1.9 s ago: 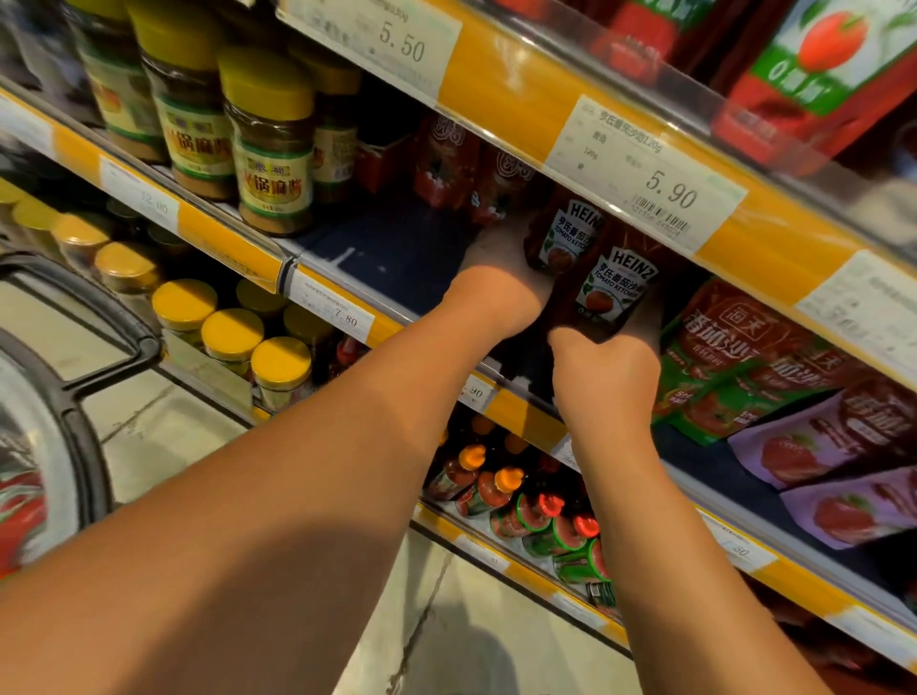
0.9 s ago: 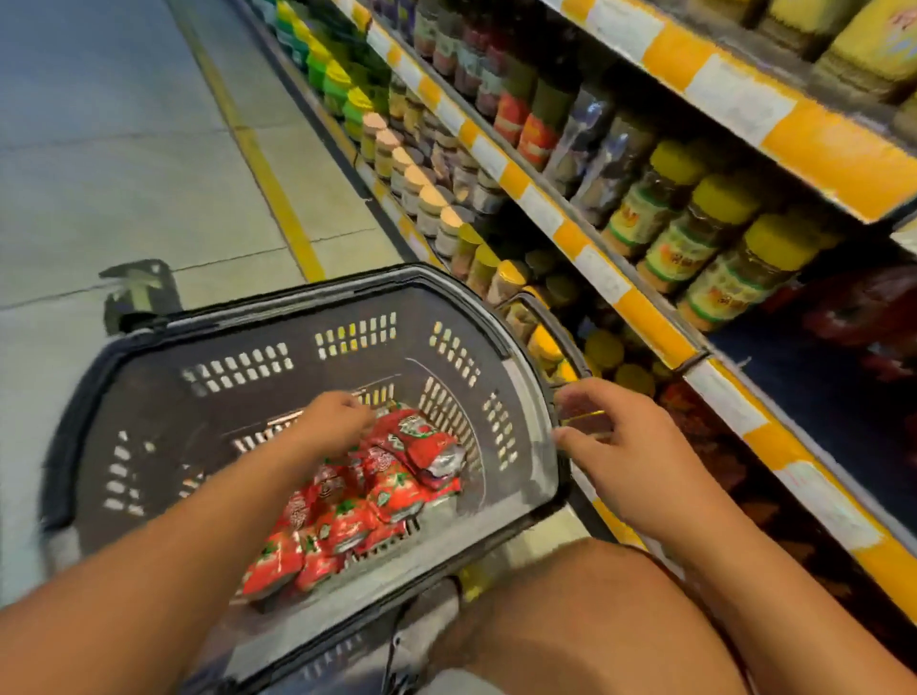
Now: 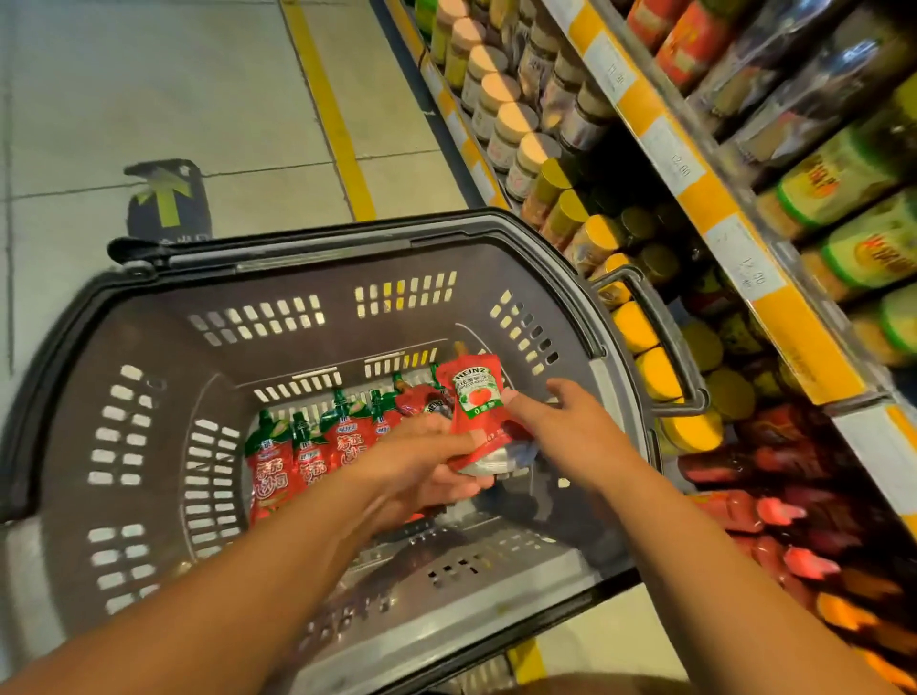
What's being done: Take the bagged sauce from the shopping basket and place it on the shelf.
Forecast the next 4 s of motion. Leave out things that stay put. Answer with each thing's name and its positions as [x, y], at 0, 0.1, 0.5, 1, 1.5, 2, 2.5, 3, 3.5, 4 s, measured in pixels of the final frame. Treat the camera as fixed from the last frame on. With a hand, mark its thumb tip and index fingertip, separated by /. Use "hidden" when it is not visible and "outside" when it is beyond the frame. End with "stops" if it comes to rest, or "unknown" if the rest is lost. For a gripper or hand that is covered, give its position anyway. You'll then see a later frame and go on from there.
red Heinz ketchup pouch: [483, 407] [503, 413] [550, 396] [606, 415] [729, 459] outside outside outside outside outside
red Heinz ketchup pouch: [421, 401] [421, 401] [421, 401] [484, 433] [555, 631] hidden hidden outside outside outside
left hand: [488, 440]/[480, 441] [492, 472]/[487, 457] [430, 446]/[423, 457] [452, 437]/[441, 436] [415, 438]/[404, 428] outside/[884, 459] outside outside outside outside
right hand: [498, 386]/[533, 377] [490, 390]/[518, 390] [536, 390]/[540, 368] [593, 410]/[597, 381] [702, 446]/[712, 411] outside outside outside outside outside

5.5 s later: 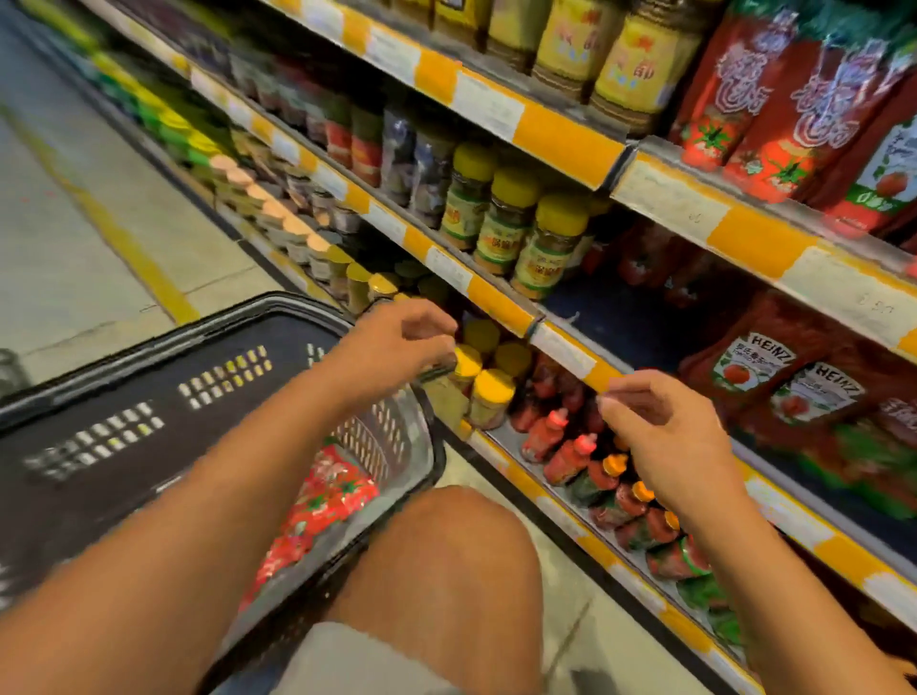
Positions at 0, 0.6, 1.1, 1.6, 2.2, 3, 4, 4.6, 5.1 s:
green-capped tomato sauce pouch: [268, 560] [268, 560] [244, 535] [261, 494] [318, 431] [321, 384] [654, 359] [661, 305] [675, 296]
green-capped tomato sauce pouch: [116, 560] [116, 560] [116, 560] [116, 560] [156, 592] [163, 577] [585, 329] [638, 284] [640, 268]
left hand: [452, 341]/[455, 336] [235, 517]/[232, 523] [257, 541]/[227, 555] [257, 485]/[238, 483] [170, 601]/[162, 615] [156, 577]/[147, 585] [566, 330]/[559, 327] [608, 287]/[618, 276] [603, 285]/[618, 246]
right hand: [606, 404]/[606, 394] [249, 469]/[257, 448] [279, 464]/[284, 450] [275, 455]/[292, 442] [295, 423]/[300, 416] [293, 372]/[305, 369] [642, 345]/[662, 336] [674, 298]/[675, 305] [681, 288]/[694, 296]

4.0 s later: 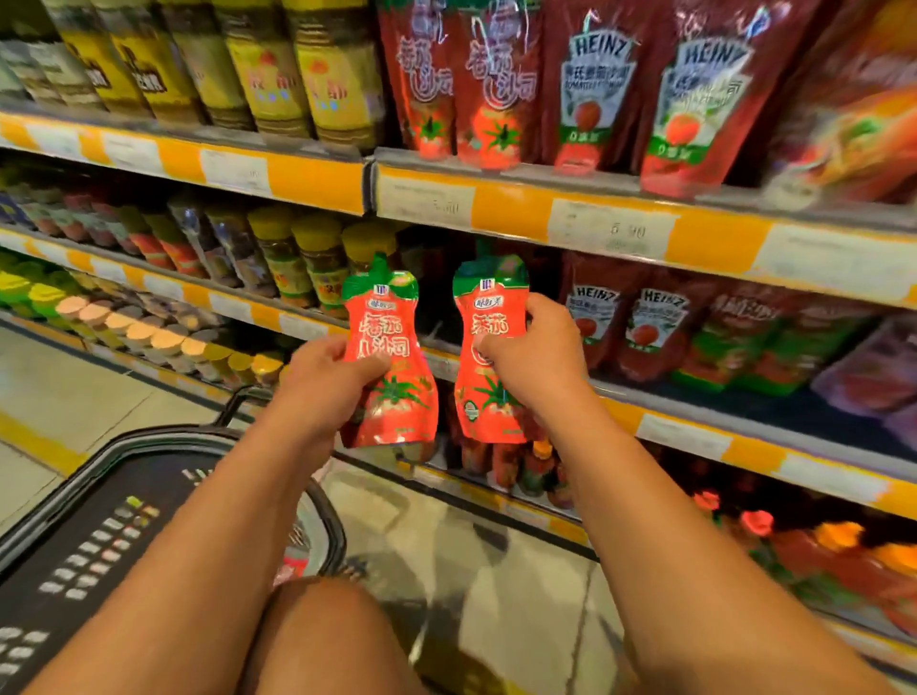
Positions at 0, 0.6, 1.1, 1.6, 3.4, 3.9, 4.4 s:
green-capped tomato sauce pouch: [491, 351] [496, 288] [507, 273] [494, 266] [516, 242] stops
green-capped tomato sauce pouch: [387, 361] [441, 289] [452, 268] [444, 262] hidden hidden [453, 259]
left hand: [394, 360]/[394, 357] [435, 295]/[438, 281] [437, 291]/[436, 249] [443, 288]/[422, 259] unknown
right hand: [476, 342]/[491, 326] [502, 279]/[512, 283] [508, 265]/[529, 265] [488, 296]/[505, 295] [486, 317]/[500, 328] unknown

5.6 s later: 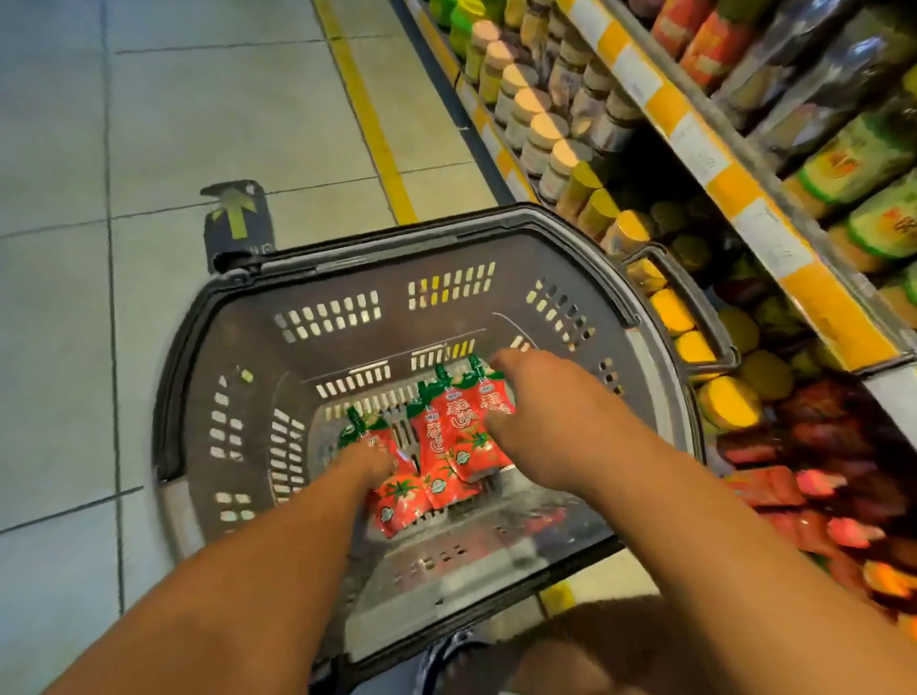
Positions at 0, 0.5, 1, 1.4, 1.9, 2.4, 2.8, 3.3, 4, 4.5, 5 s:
green-capped tomato sauce pouch: [387, 480] [405, 449] [565, 360] [611, 371] [645, 347] [815, 397] outside outside outside outside outside
green-capped tomato sauce pouch: [461, 427] [461, 427] [465, 428] [468, 429] [474, 437] [506, 379] [821, 363] outside outside outside outside
right hand: [492, 410]/[494, 374] [513, 444]/[511, 393] [495, 413]/[495, 386] [541, 413]/[550, 392] [551, 393]/[563, 373] [664, 370]/[671, 358] outside outside outside outside outside

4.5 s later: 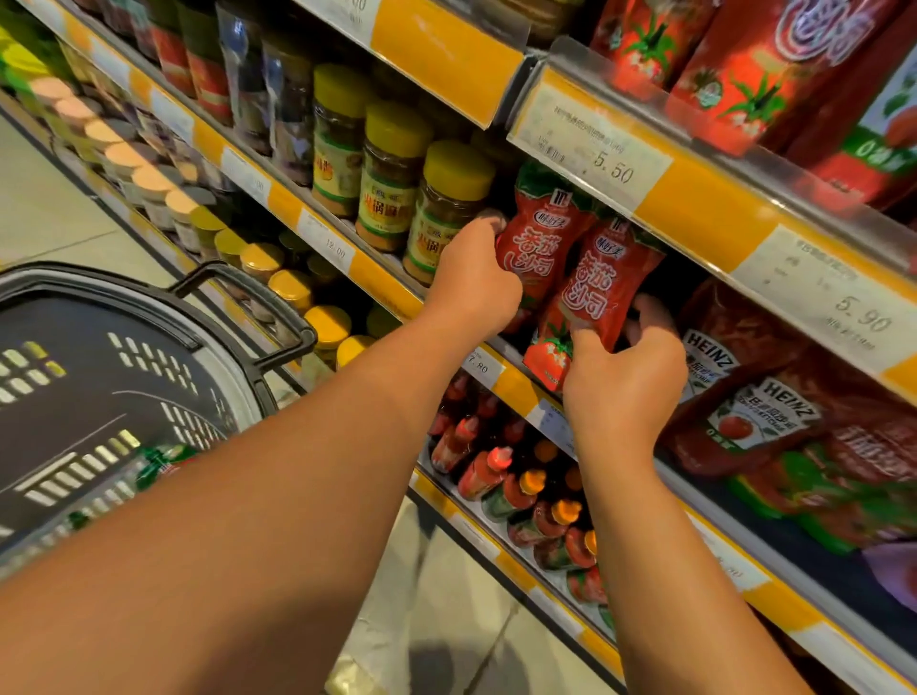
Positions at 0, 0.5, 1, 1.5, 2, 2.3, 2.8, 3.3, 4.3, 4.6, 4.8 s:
green-capped tomato sauce pouch: [592, 297] [603, 303] [594, 296] [594, 295] [614, 279] [625, 273] [606, 286] stops
green-capped tomato sauce pouch: [537, 246] [543, 243] [545, 236] [541, 239] [562, 226] [571, 230] [557, 249] stops
green-capped tomato sauce pouch: [67, 616] [67, 616] [67, 616] [67, 616] [67, 616] [67, 616] [67, 616] [67, 616] [103, 580] [110, 574] [105, 572]
left hand: [512, 275]/[507, 228] [514, 273]/[510, 229] [513, 274]/[518, 218] [505, 301]/[493, 291] [528, 283]/[521, 275] [514, 286]/[518, 284] [523, 294]/[512, 298] [42, 450]/[65, 421] [126, 600]/[113, 609] [132, 600]/[122, 601] [115, 608]/[103, 608]
right hand: [581, 311]/[626, 290] [595, 328]/[628, 305] [593, 323]/[653, 284] [547, 359]/[543, 343] [537, 334]/[549, 336] [537, 338]/[547, 367] [526, 365]/[557, 322] [329, 453]/[345, 387] [82, 531]/[101, 467] [69, 534]/[74, 487] [71, 531]/[65, 476]

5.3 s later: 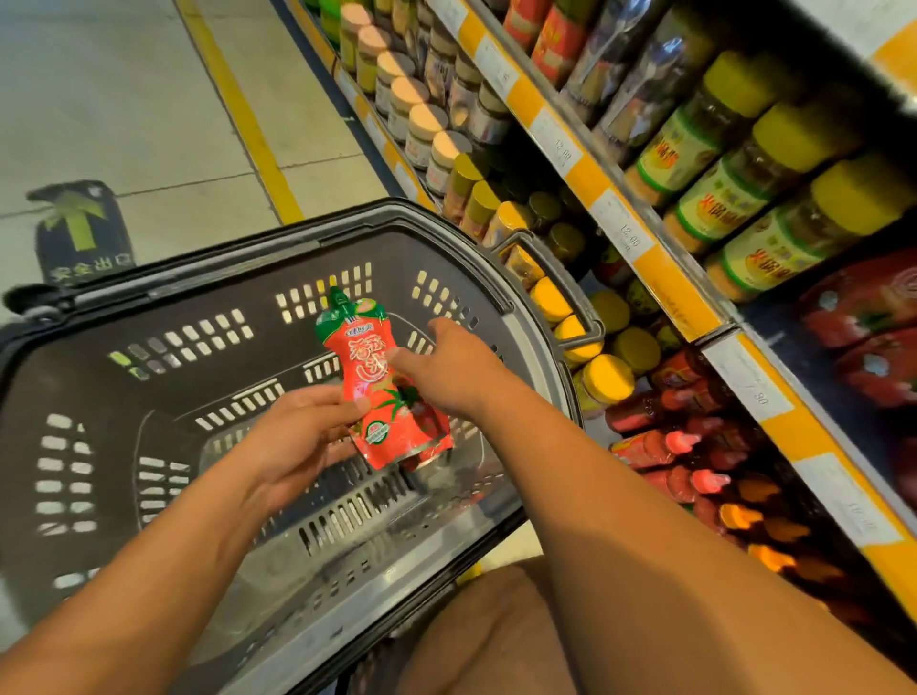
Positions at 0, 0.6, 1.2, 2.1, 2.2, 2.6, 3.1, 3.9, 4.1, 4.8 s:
green-capped tomato sauce pouch: [375, 384] [449, 371] [453, 365] [464, 365] [468, 363] [486, 348] [598, 388] outside outside [896, 452]
green-capped tomato sauce pouch: [428, 441] [428, 441] [403, 409] [400, 428] [392, 420] [370, 418] [351, 389] [911, 495] [915, 458] [914, 339]
left hand: [370, 411]/[382, 400] [356, 413]/[365, 418] [413, 424]/[400, 436] [405, 446]/[391, 437] [398, 439]/[388, 429] [370, 442]/[374, 408] [349, 398]/[364, 345] [842, 497]/[839, 440] [857, 452]/[859, 412] [882, 345]/[910, 317]
right hand: [387, 351]/[428, 325] [429, 369]/[450, 352] [431, 357]/[456, 339] [446, 354]/[473, 331] [448, 356]/[474, 334] [475, 342]/[493, 319] [615, 393]/[649, 365] outside outside outside

